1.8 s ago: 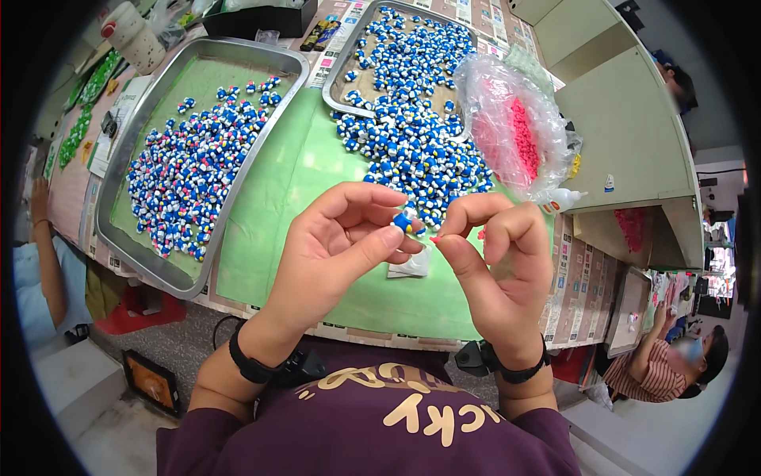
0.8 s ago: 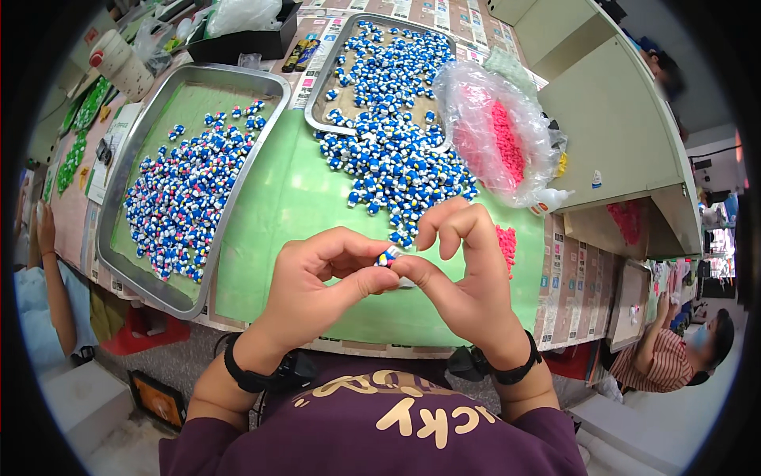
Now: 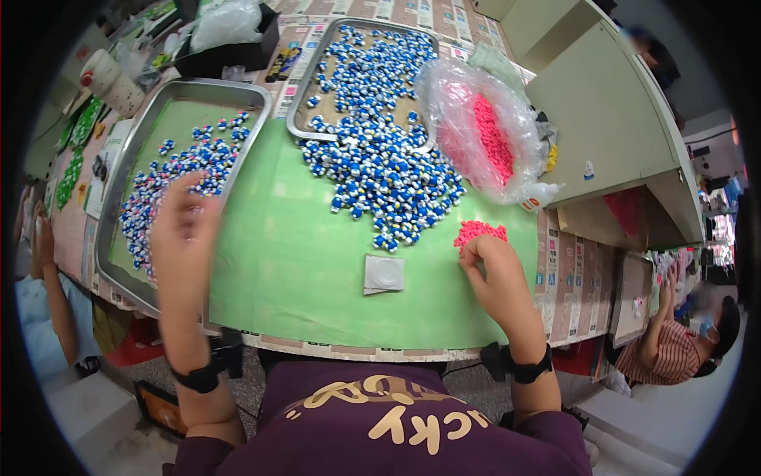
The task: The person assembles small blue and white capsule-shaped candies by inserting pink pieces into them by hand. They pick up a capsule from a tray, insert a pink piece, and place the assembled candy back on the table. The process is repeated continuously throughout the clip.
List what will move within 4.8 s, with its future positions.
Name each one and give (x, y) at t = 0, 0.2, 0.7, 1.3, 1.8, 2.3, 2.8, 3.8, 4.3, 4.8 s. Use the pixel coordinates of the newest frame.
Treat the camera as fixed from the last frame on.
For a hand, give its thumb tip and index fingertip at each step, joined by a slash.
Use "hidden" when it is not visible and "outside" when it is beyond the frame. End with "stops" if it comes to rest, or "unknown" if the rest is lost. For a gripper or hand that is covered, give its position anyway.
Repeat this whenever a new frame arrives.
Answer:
small pink piece: hidden hidden hidden hidden hidden (401, 259) (401, 261) (388, 248) (375, 247) (369, 239)
left hand: (217, 208)/(206, 179) (334, 220)/(332, 197) (350, 222)/(354, 207) (386, 260)/(397, 258) (385, 260)/(389, 254) (392, 265)/(391, 257) (389, 268)/(388, 255) (349, 242)/(359, 216) (337, 227)/(360, 224) (348, 232)/(368, 216)
right hand: (469, 262)/(475, 259) (465, 269)/(470, 266) (461, 270)/(465, 262) (410, 269)/(418, 267) (404, 265)/(417, 261) (410, 263)/(435, 253) (408, 263)/(435, 266) (398, 247)/(434, 252) (384, 251)/(408, 259) (381, 242)/(398, 256)

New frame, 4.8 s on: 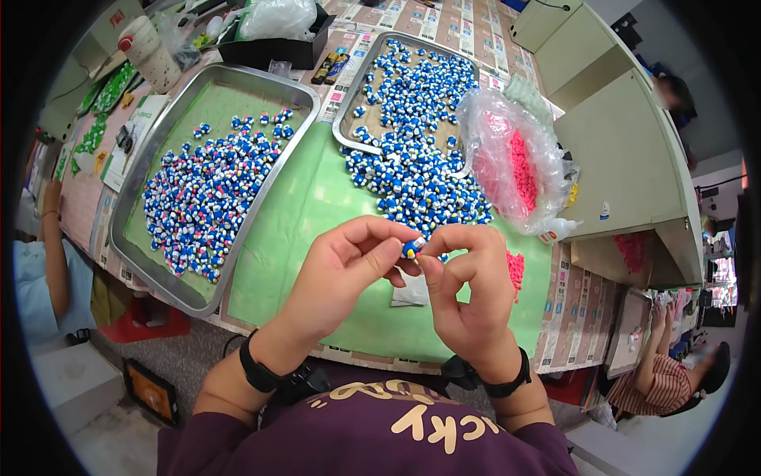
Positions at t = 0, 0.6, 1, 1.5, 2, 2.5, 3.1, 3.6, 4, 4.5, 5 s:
blue and white capsule: (413, 248) (406, 264) hidden hidden hidden hidden hidden hidden hidden hidden hidden
left hand: (398, 247)/(415, 234) (396, 270)/(399, 257) (224, 193)/(220, 182) (320, 195)/(314, 169) (361, 192)/(359, 170) (366, 204)/(361, 189) (417, 250)/(436, 255) (416, 245)/(430, 244) (420, 246)/(433, 245) (419, 252)/(423, 249) (430, 270)/(427, 258)
right hand: (426, 260)/(444, 275) (411, 267)/(438, 262) (478, 282)/(487, 277) (485, 282)/(491, 276) (483, 280)/(486, 277) (479, 279)/(477, 274) (441, 272)/(448, 269) (439, 263)/(448, 266) (435, 261)/(454, 265) (431, 264)/(450, 261) (445, 268)/(461, 256)

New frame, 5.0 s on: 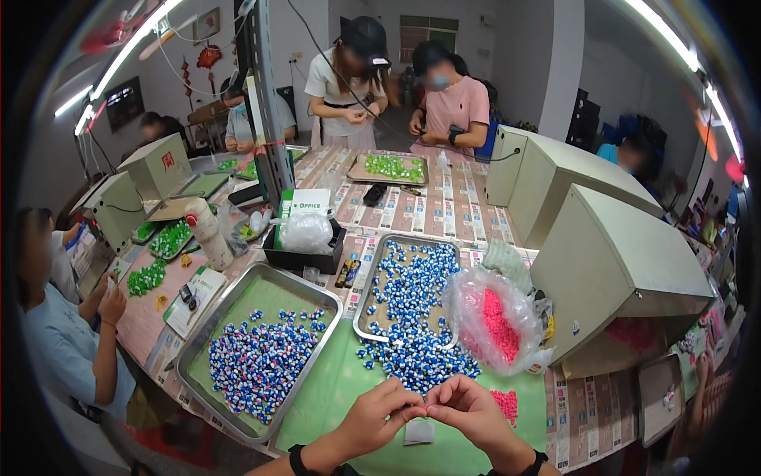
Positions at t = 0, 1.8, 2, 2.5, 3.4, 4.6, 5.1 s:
blue and white capsule: hidden (411, 398) (409, 397) (410, 403) (269, 365) hidden hidden
left hand: (422, 411)/(419, 405) (397, 397)/(411, 395) (394, 394)/(407, 398) (409, 414)/(406, 406) (272, 368)/(267, 369) (349, 370)/(357, 367) (385, 404)/(393, 402)
right hand: (431, 408)/(443, 399) (425, 412)/(437, 416) (419, 409)/(431, 413) (418, 410)/(429, 411) (483, 408)/(481, 406) (450, 411)/(449, 409) (407, 417)/(413, 416)

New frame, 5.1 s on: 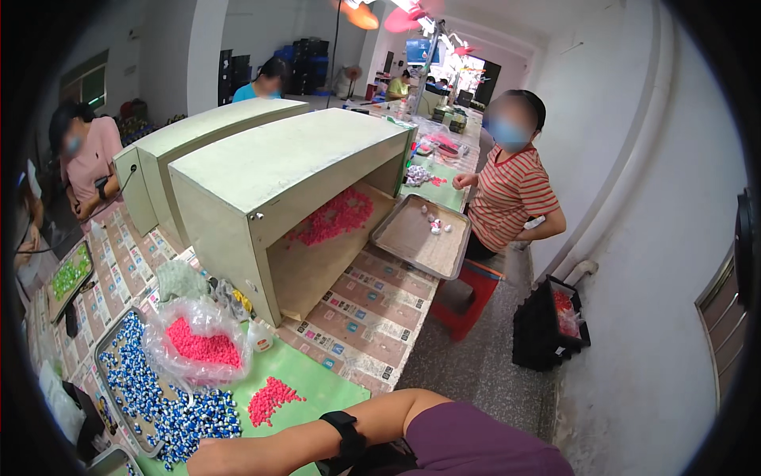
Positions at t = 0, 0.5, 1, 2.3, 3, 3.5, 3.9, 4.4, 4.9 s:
left hand: outside outside outside outside/(186, 472) outside unknown
right hand: outside outside/(212, 474) outside/(228, 475) (219, 475)/(224, 470) outside/(207, 466) (267, 407)/(263, 405) (277, 416)/(272, 416) (280, 421)/(271, 421) (233, 462)/(230, 458)

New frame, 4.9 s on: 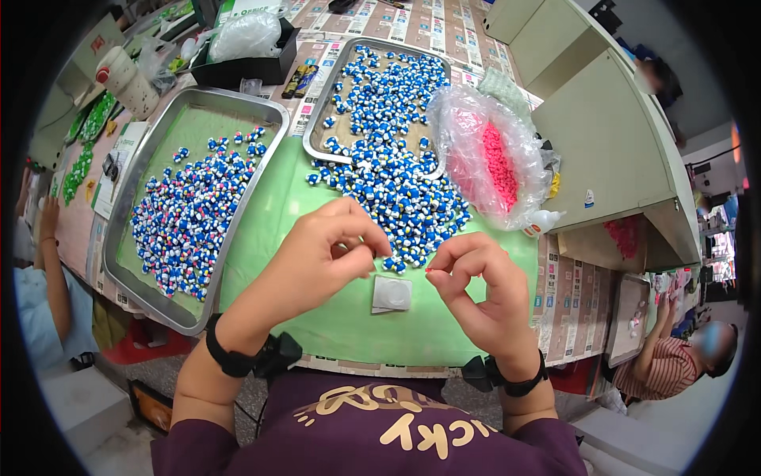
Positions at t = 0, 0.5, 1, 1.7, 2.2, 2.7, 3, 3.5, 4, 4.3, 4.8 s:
blue and white capsule: hidden hidden hidden (334, 249) (365, 255) (376, 257) (381, 258) (359, 265) hidden hidden hidden
small pink piece: (429, 271) (421, 279) (412, 287) (408, 281) (405, 277) (381, 269) (381, 264) (354, 270) hidden hidden hidden
left hand: (370, 252)/(382, 251) (401, 293)/(407, 285) (396, 297)/(399, 287) (332, 267)/(333, 236) (361, 275)/(354, 241) (378, 273)/(369, 249) (373, 272)/(374, 257) (352, 277)/(350, 264) (172, 214)/(169, 206) (201, 214)/(195, 199) (304, 191)/(293, 170)
right hand: (433, 279)/(451, 281) (419, 291)/(442, 296) (418, 289)/(456, 286) (425, 288)/(419, 288) (413, 275)/(448, 287) (390, 273)/(418, 283) (389, 270)/(413, 280) (457, 264)/(488, 259) (461, 261)/(464, 261) (459, 265)/(461, 266) (448, 264)/(446, 263)

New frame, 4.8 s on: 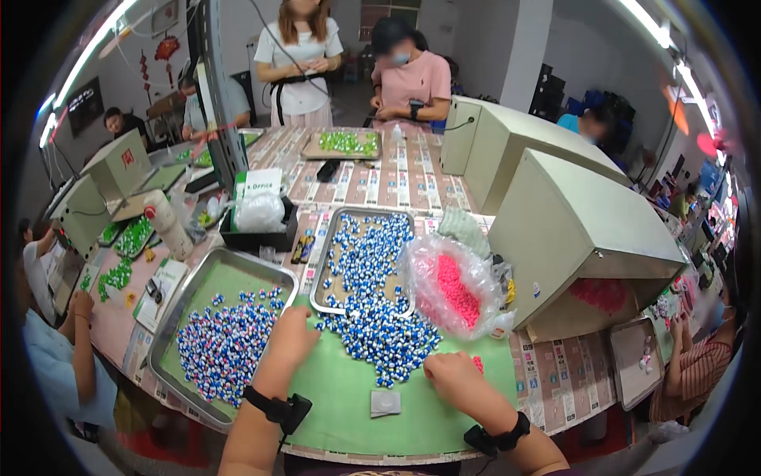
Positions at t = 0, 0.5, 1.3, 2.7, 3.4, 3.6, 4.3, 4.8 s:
blue and white capsule: hidden hidden (312, 332) hidden (350, 375) (347, 374) (364, 374) (355, 381)
small pink piece: hidden hidden hidden (379, 387) hidden hidden (368, 380) (358, 385)
left hand: (316, 334)/(307, 318) (308, 322)/(299, 311) (324, 335)/(314, 332) (376, 391)/(387, 392) (349, 382)/(349, 369) (348, 382)/(346, 369) (366, 387)/(357, 371) (347, 385)/(343, 377)
right hand: (434, 376)/(432, 375) (416, 370)/(412, 363) (426, 383)/(421, 379) (390, 393)/(388, 385) (409, 391)/(398, 389) (408, 390)/(397, 389) (376, 378)/(391, 375) (389, 374)/(410, 359)

